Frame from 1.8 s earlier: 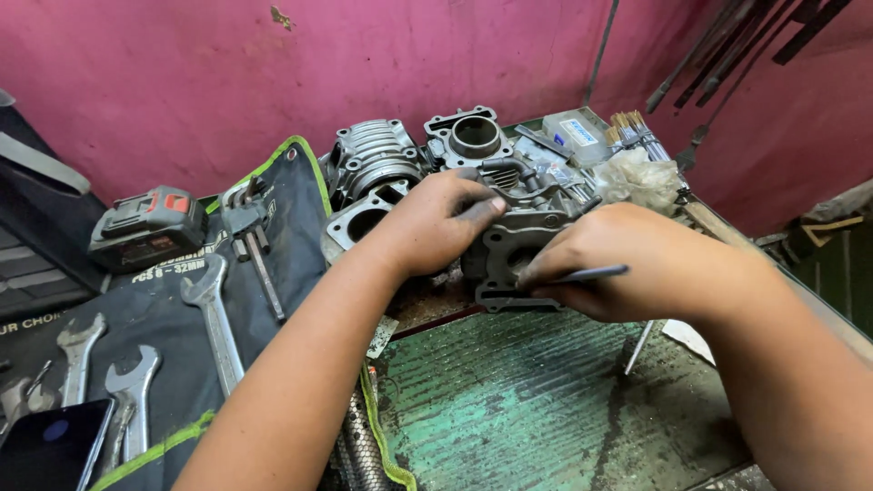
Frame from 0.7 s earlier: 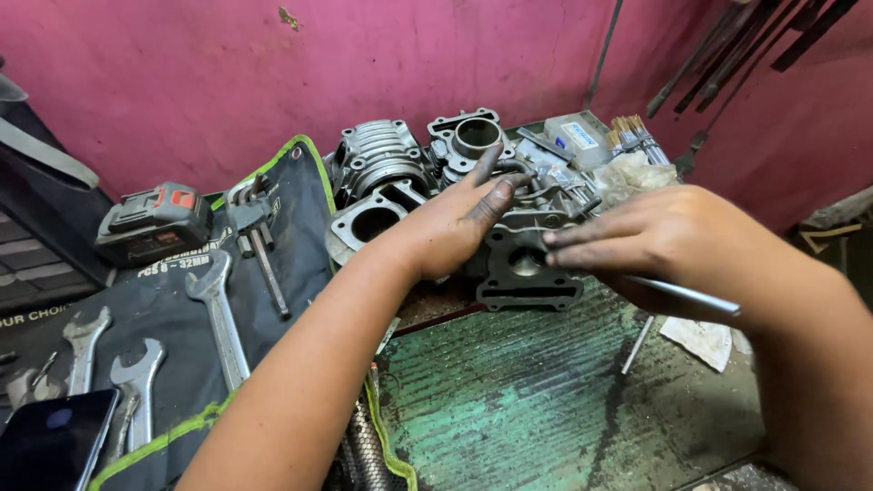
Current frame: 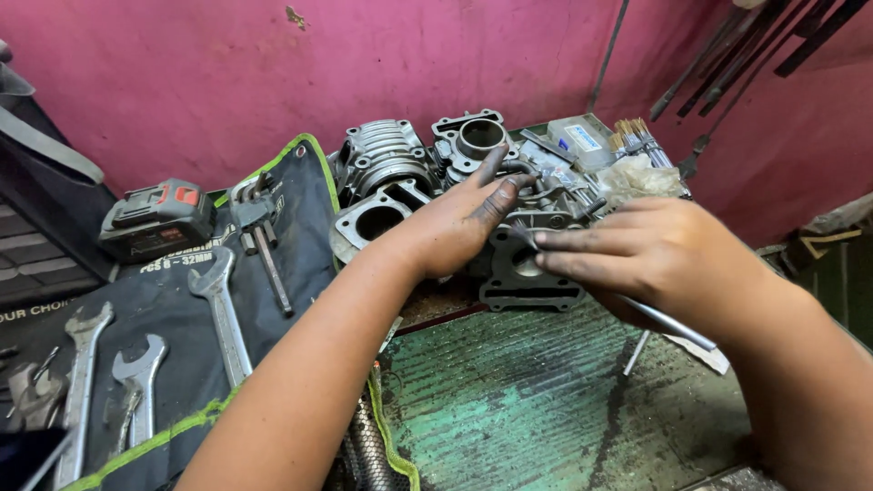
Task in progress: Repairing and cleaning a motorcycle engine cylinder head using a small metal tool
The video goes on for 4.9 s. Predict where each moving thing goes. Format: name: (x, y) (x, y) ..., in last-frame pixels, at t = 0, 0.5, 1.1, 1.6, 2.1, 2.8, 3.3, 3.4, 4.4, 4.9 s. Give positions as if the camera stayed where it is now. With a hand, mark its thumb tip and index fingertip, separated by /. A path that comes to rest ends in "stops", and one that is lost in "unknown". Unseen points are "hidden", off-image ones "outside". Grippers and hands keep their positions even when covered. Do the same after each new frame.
dark grey engine cylinder head: (525, 245) (527, 246) (527, 245) (528, 244) (528, 244) (529, 237) (542, 247) (548, 249) (538, 258) (535, 258)
thin grey-handled cleaning tool: (621, 296) (618, 302) (604, 298) (586, 329) (567, 349) (565, 330) (731, 255) (744, 256) (625, 370) (681, 320)
left hand: (514, 189)/(528, 176) (515, 188)/(529, 176) (514, 187)/(529, 175) (513, 186)/(533, 174) (514, 188)/(532, 174) (510, 190)/(533, 178) (544, 255)/(519, 213) (562, 261)/(525, 224) (529, 218)/(550, 187) (526, 204)/(546, 186)
right hand: (581, 279)/(542, 261) (578, 276)/(536, 264) (573, 265)/(532, 252) (554, 298)/(540, 288) (529, 316)/(521, 302) (533, 301)/(520, 282) (646, 246)/(625, 232) (654, 248)/(631, 233) (582, 334)/(575, 315) (617, 307)/(574, 284)

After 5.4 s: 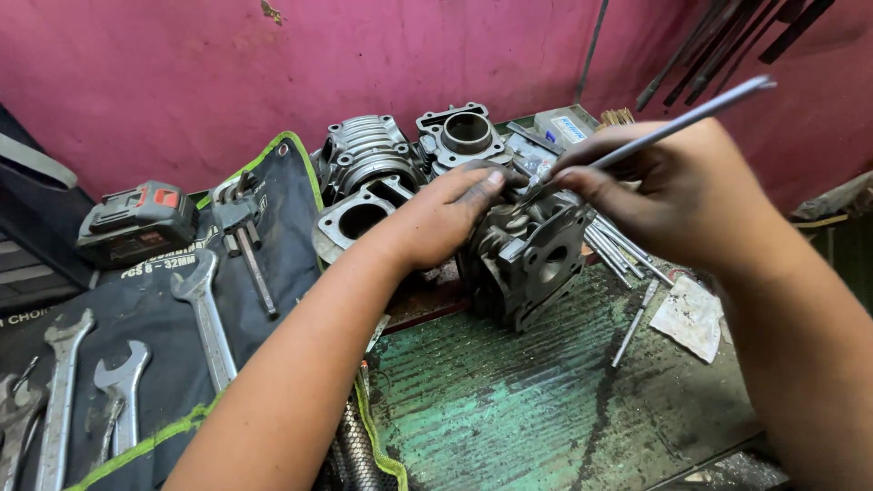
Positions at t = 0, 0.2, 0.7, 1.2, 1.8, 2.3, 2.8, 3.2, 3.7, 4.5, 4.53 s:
thin grey-handled cleaning tool: (641, 140) (590, 149) (562, 187) (578, 197) (571, 212) (599, 186) (595, 204) (593, 203) (599, 219) (670, 213) (672, 227)
left hand: (504, 178)/(527, 182) (491, 164)/(522, 162) (483, 155)/(512, 152) (462, 139)/(508, 133) (458, 138)/(498, 116) (464, 139)/(504, 117) (467, 145)/(507, 122) (471, 148)/(508, 125) (470, 145)/(520, 137) (534, 240)/(552, 187) (530, 242)/(552, 189)
right hand: (561, 183)/(555, 174) (547, 170)/(547, 161) (534, 195)/(527, 186) (539, 211)/(524, 198) (540, 218)/(517, 213) (550, 205)/(533, 185) (549, 216)/(527, 199) (553, 218)/(534, 200) (528, 242)/(509, 228) (587, 255)/(566, 236) (587, 263)/(565, 244)

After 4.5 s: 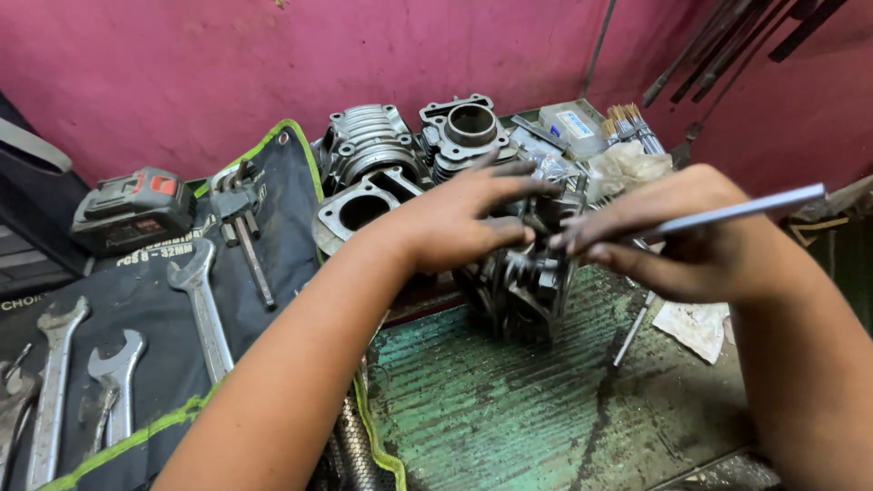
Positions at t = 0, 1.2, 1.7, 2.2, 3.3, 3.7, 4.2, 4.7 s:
thin grey-handled cleaning tool: (682, 224) (638, 202) (665, 201) (648, 243) (628, 314) (606, 335) (609, 338) (611, 369)
left hand: (533, 237)/(556, 183) (527, 192)/(559, 184) stops
right hand: (593, 260)/(571, 240) (569, 243)/(561, 227) (577, 234)/(563, 218) (568, 294)/(558, 275) (536, 323)/(536, 299) (527, 337)/(526, 306) (534, 325)/(523, 299) (534, 348)/(542, 327)

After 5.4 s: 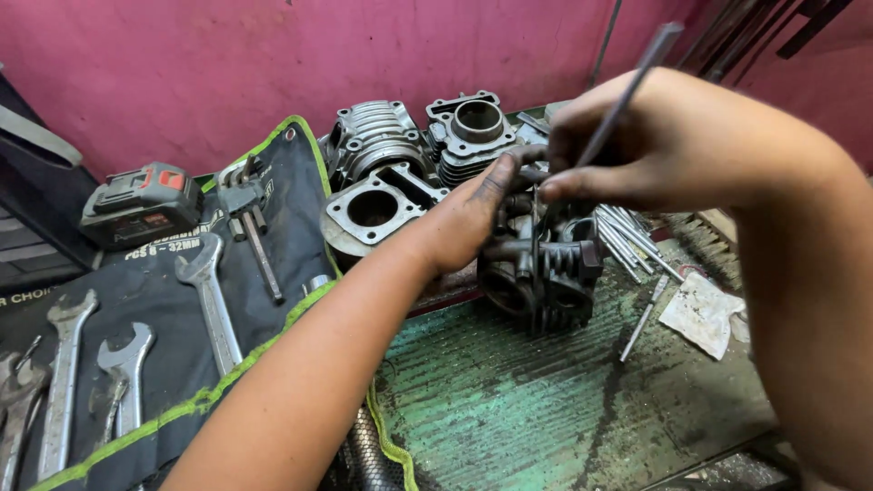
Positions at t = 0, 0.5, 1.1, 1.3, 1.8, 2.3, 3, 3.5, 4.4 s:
thin grey-handled cleaning tool: (607, 125) (590, 126) (599, 102) (596, 104) (610, 103) (599, 117) (581, 156) (637, 126) (623, 214)
left hand: (509, 158)/(549, 150) (496, 141)/(558, 155) (488, 137)/(541, 145) (492, 140)/(541, 144) (499, 145)/(548, 147) (503, 143)/(547, 145) (502, 149)/(543, 144) (504, 157)/(539, 143) (499, 149)/(547, 178)
right hand: (545, 200)/(559, 195) (531, 173)/(548, 181) (548, 127)/(557, 134) (545, 133)/(555, 138) (560, 120)/(569, 131) (558, 160)/(564, 153) (544, 193)/(544, 180) (562, 170)/(560, 157) (546, 275)/(523, 253)

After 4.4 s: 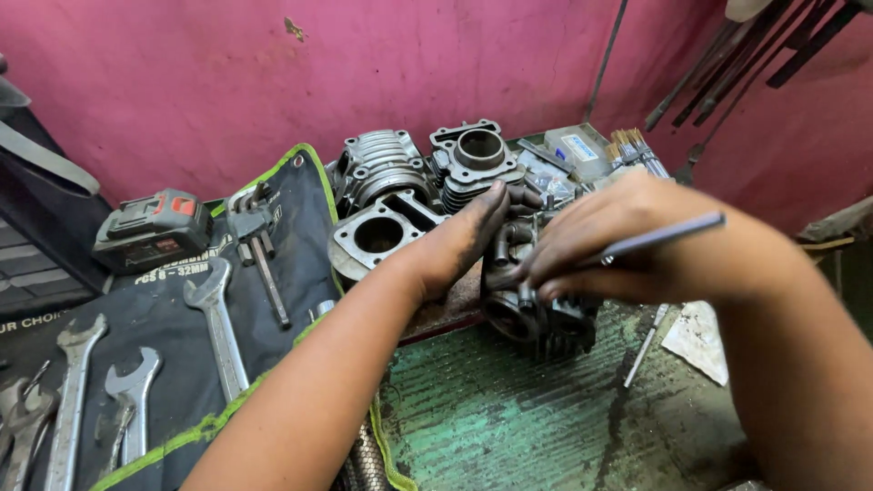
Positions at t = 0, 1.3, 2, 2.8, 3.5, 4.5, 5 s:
dark grey engine cylinder head: (539, 289) (535, 297) (536, 295) (540, 286) (577, 294) (590, 293) (588, 293)
thin grey-handled cleaning tool: (621, 248) (566, 265) (586, 260) (676, 200) (660, 203) (669, 159) (612, 144)
left hand: (501, 181)/(547, 208) (498, 177)/(546, 208) (502, 176)/(555, 213) (490, 313)/(533, 204) (558, 361)/(550, 220) (585, 365)/(537, 213) (577, 376)/(539, 222)
right hand: (548, 306)/(525, 284) (517, 293)/(502, 286) (530, 292)/(512, 281) (601, 259)/(571, 239) (593, 271)/(580, 259) (594, 231)/(586, 217) (556, 181)/(568, 201)

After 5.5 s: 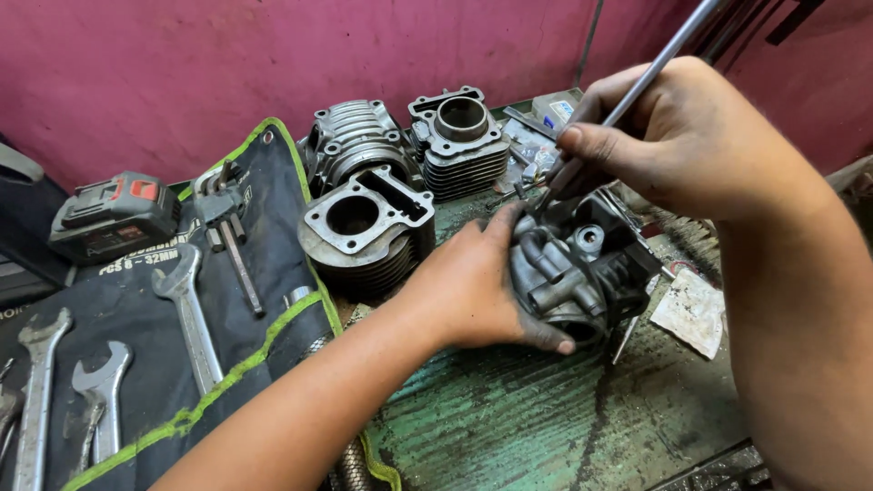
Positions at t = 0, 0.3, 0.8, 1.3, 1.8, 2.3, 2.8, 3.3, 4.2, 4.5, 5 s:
dark grey engine cylinder head: (577, 269) (581, 264) (551, 235) (543, 241) (535, 247) (545, 253) (560, 241) stops
thin grey-handled cleaning tool: (628, 102) (626, 98) (630, 96) (647, 178) (590, 241) (583, 281) (614, 349) (647, 372) (655, 335) (673, 370) (667, 386)
left hand: (567, 354)/(529, 200) (565, 333)/(529, 197) (557, 288)/(492, 176) (571, 321)/(478, 179) (535, 313)/(488, 215) (562, 317)/(490, 227) (537, 301)/(493, 216) (560, 305)/(492, 205) (563, 323)/(501, 186) (547, 329)/(500, 183) (545, 329)/(501, 185)
right hand: (559, 140)/(560, 158) (566, 123)/(567, 135) (572, 117)/(577, 130) (558, 245)/(541, 227) (544, 277)/(524, 260) (562, 285)/(517, 277) (565, 311)/(545, 305) (596, 327)/(563, 316) (605, 292)/(562, 275) (611, 329)/(569, 300) (600, 332)/(562, 301)

